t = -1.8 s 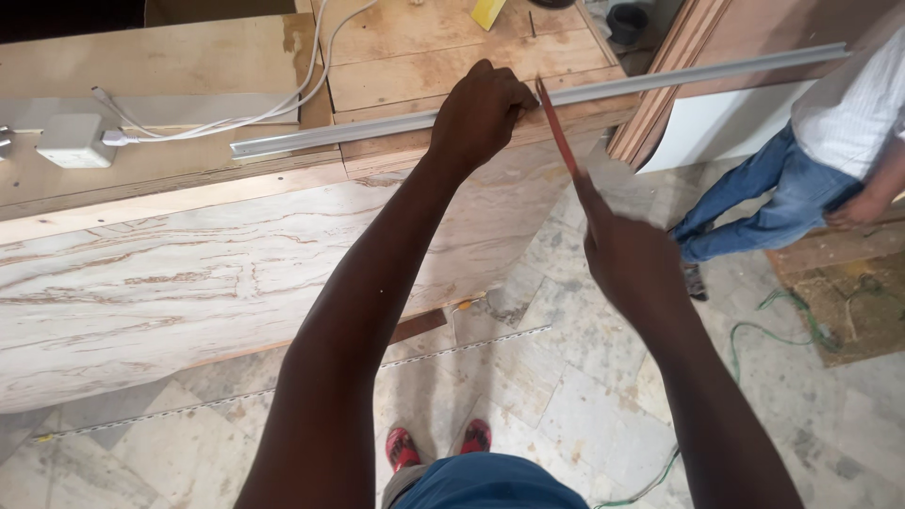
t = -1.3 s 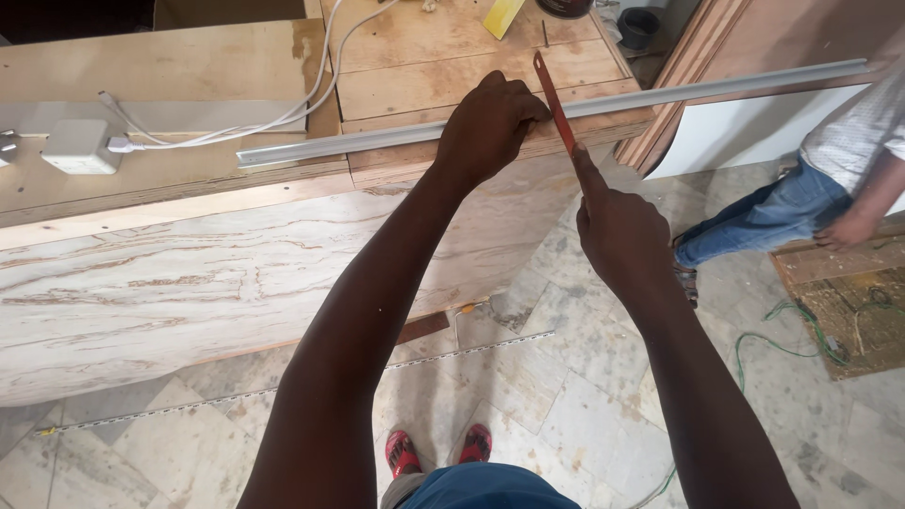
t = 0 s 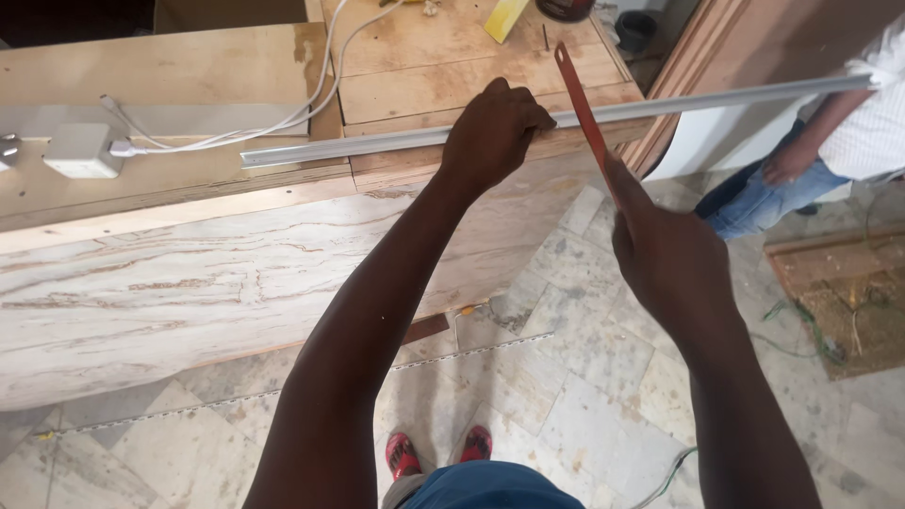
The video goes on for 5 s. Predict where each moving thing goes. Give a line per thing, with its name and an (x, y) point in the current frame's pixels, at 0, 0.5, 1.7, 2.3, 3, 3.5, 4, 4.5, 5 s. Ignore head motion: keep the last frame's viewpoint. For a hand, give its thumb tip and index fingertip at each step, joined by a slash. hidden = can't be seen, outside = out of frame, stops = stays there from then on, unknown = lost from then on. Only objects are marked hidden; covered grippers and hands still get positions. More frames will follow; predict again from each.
red hacksaw blade: (588, 123) (561, 117) (587, 137) (561, 112) (562, 114) (559, 111) (562, 120) (563, 114) (558, 110)
left hand: (537, 128)/(547, 131) (536, 127)/(549, 128) (535, 132)/(542, 112) stops
right hand: (617, 221)/(616, 157) (585, 204)/(583, 142) (602, 225)/(609, 162) (578, 207)/(584, 147) (578, 206)/(584, 145) (580, 193)/(578, 131) stops

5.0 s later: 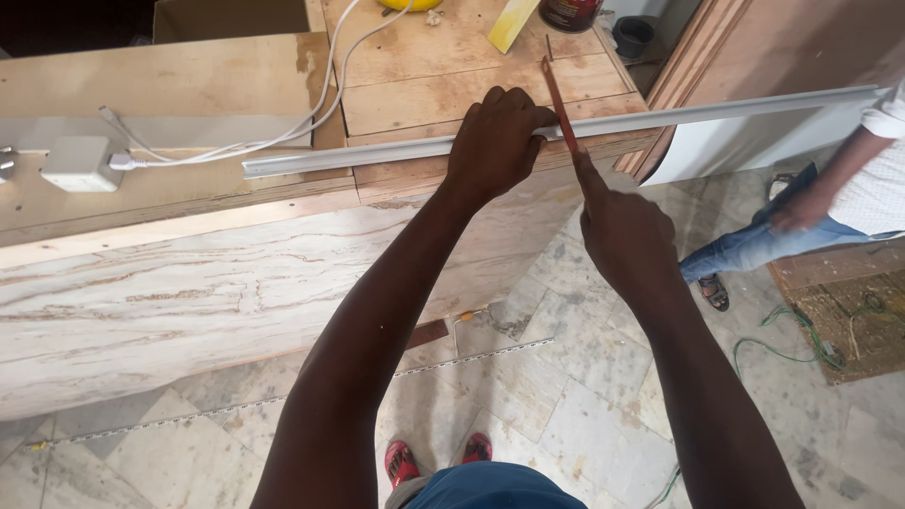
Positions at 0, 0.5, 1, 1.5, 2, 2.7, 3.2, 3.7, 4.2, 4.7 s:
red hacksaw blade: (564, 122) (569, 134) (564, 121) (571, 138) (565, 124) (563, 121) (571, 148) (563, 121) (571, 142) (567, 126)
right hand: (588, 211)/(583, 149) (593, 216)/(591, 154) (591, 205)/(585, 142) (594, 221)/(591, 161) (590, 204)/(584, 143) (588, 203)/(582, 142) (599, 228)/(593, 163) (588, 203)/(581, 139) (594, 223)/(588, 161) (589, 212)/(583, 150)

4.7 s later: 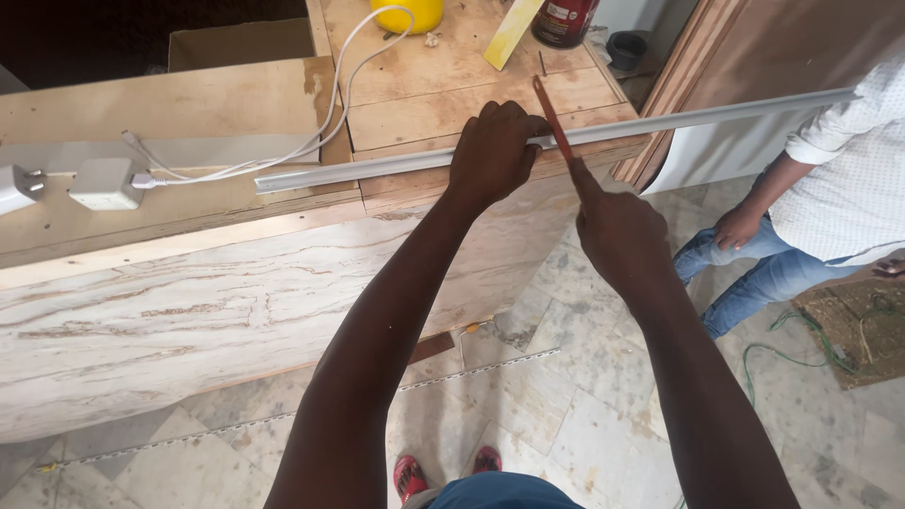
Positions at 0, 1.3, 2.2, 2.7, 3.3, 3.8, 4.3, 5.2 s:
red hacksaw blade: (560, 136) (569, 158) (561, 143) (571, 162) (729, 205) (635, 391) (617, 200) (562, 141)
long silver aluminium channel: (557, 140) (557, 139) (556, 138) (553, 138) (551, 137) (577, 136) (588, 134) (566, 133)
left hand: (533, 152)/(546, 134) (533, 150)/(546, 132) (534, 151)/(545, 131) (533, 148)/(544, 130) (533, 150)/(541, 127) (533, 146)/(546, 129) (554, 135)/(550, 130) (544, 127)/(541, 128)
right hand: (585, 216)/(577, 158) (594, 235)/(587, 177) (592, 225)/(582, 165) (597, 242)/(592, 180) (701, 293)/(727, 252) (631, 422)/(639, 398) (616, 278)/(639, 227) (564, 234)/(581, 174)

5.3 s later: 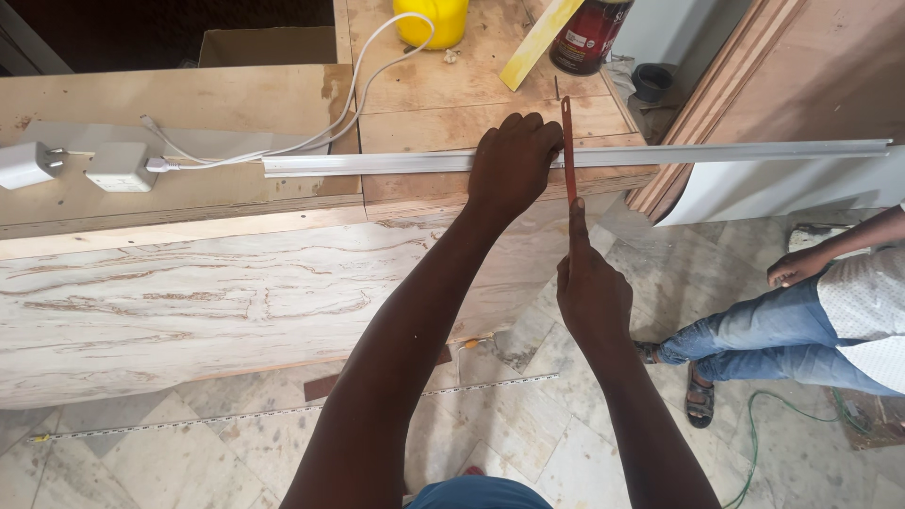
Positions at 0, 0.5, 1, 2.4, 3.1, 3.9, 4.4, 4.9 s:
right hand: (565, 260)/(585, 201) (563, 261)/(581, 201) (567, 266)/(585, 207) (563, 255)/(580, 193) (564, 257)/(580, 192) (564, 252)/(578, 187) (561, 262)/(579, 201) (562, 242)/(579, 211)

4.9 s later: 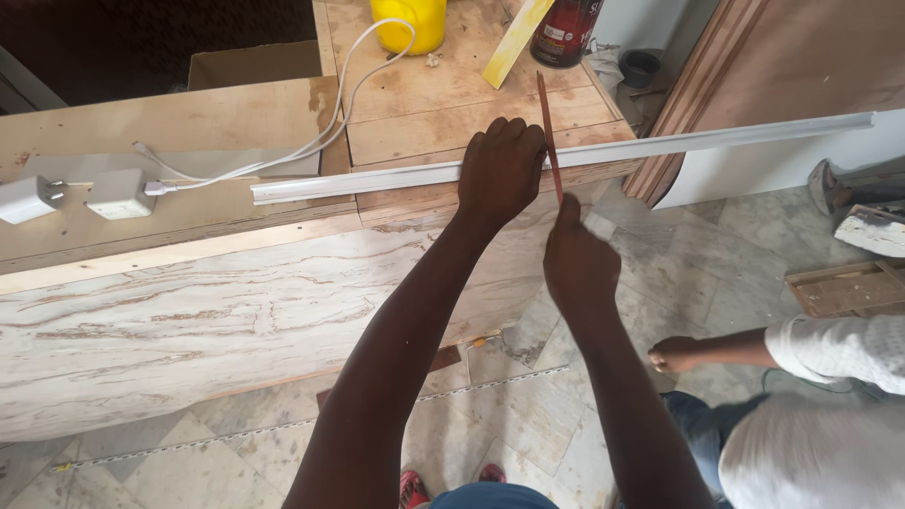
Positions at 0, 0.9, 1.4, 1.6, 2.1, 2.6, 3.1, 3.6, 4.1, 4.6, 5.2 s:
red hacksaw blade: (550, 144) (550, 154) (551, 168) (552, 164) (547, 168) (555, 181) (555, 165) (553, 160) (564, 181) (545, 136) (550, 176)
right hand: (555, 233)/(570, 201) (556, 238)/(571, 210) (559, 256)/(575, 227) (562, 244)/(578, 221) (559, 254)/(572, 222) (564, 261)/(577, 235) (563, 245)/(577, 224) (558, 238)/(574, 219) (572, 257)/(585, 238) (555, 213)/(567, 200) (560, 252)/(571, 239)

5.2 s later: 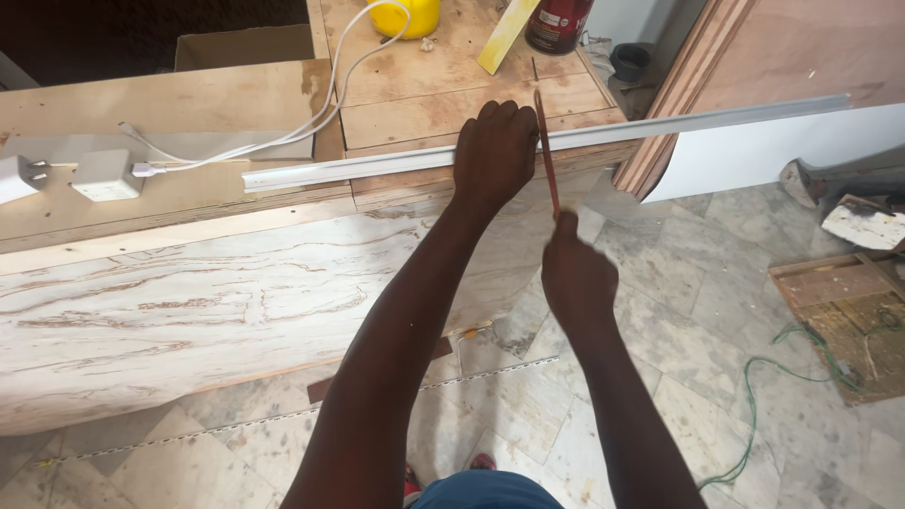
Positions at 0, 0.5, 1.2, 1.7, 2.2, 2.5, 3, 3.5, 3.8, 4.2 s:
red hacksaw blade: (547, 160) (555, 143) (545, 142) (549, 155) (581, 167) (552, 155) (548, 149) (548, 153) (561, 192) (567, 162)
right hand: (557, 236)/(567, 223) (561, 222)/(575, 208) (552, 218)/(566, 208) (560, 235)/(572, 218) (589, 252)/(602, 236) (561, 232)/(574, 219) (557, 223)/(572, 214) (568, 231)/(574, 215) (581, 273)/(587, 252) (578, 241)/(589, 227)

